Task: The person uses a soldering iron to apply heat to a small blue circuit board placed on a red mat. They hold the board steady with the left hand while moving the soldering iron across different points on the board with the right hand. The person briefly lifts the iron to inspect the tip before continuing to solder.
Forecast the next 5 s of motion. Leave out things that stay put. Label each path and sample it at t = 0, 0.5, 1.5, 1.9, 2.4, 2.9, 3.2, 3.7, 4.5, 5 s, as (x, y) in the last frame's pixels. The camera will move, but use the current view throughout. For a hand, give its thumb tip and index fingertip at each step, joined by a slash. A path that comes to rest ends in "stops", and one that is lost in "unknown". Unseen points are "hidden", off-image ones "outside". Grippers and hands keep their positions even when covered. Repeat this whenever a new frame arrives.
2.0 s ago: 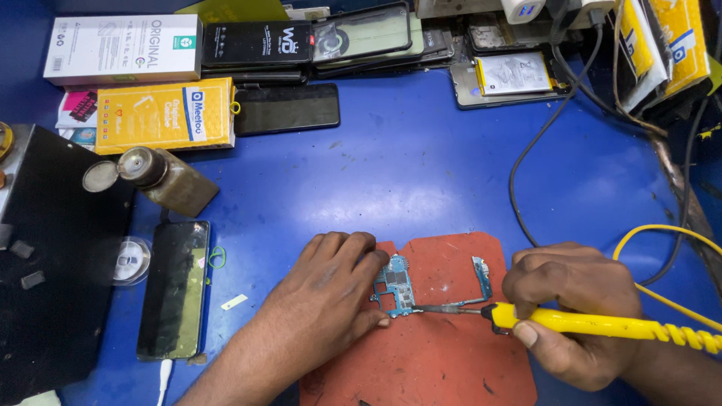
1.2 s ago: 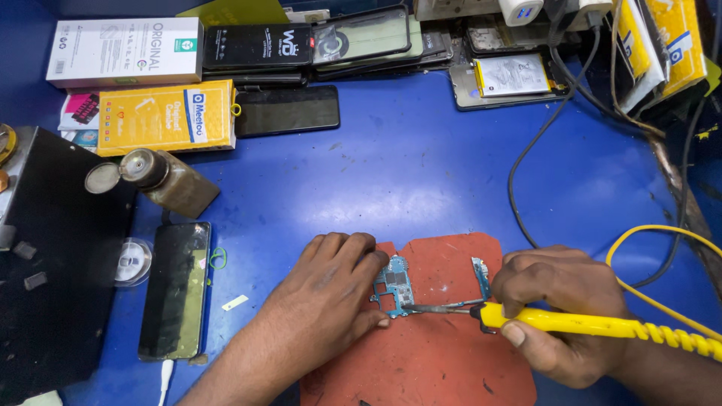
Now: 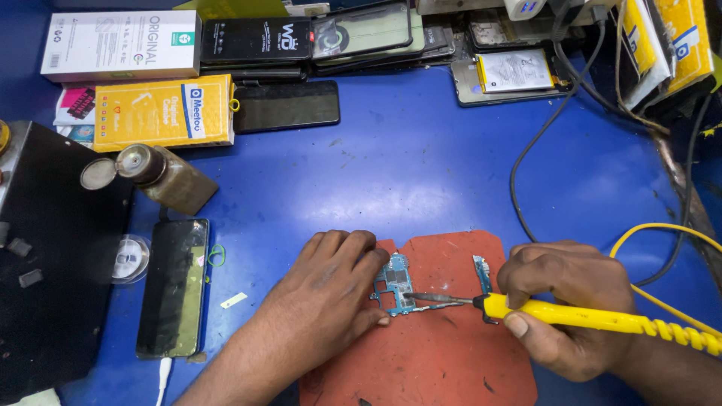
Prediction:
right hand: (511, 314)/(516, 299) (510, 311)/(515, 294) (508, 301)/(514, 286) (509, 301)/(514, 285) (509, 299)/(516, 284) (510, 299)/(517, 284) (508, 300)/(514, 285) stops

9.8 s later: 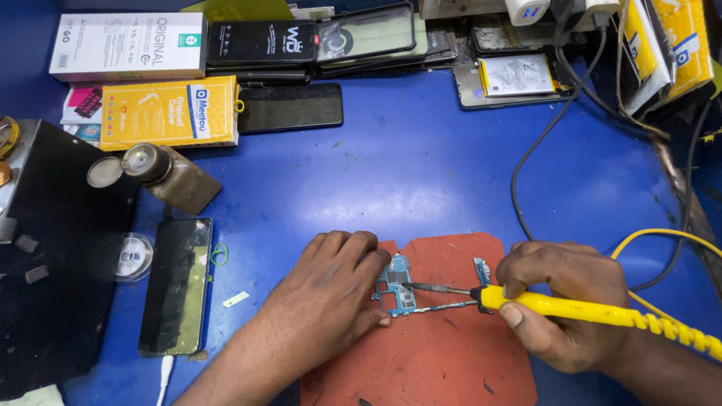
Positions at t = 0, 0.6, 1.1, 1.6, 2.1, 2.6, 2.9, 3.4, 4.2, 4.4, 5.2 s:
yellow soldering iron: (558, 307) (554, 304) (555, 301) (562, 286) (564, 286) (562, 295) (559, 299) (560, 301) (572, 295) (574, 298) (592, 268)
right hand: (506, 300)/(514, 286) (498, 300)/(509, 283) (499, 299)/(508, 281) (511, 284)/(520, 267) (512, 285)/(520, 269) (509, 292)/(515, 274) (508, 292)/(515, 277) (516, 295)/(520, 276) (536, 292)/(539, 276) (535, 292)/(536, 278) (554, 260)/(565, 242)

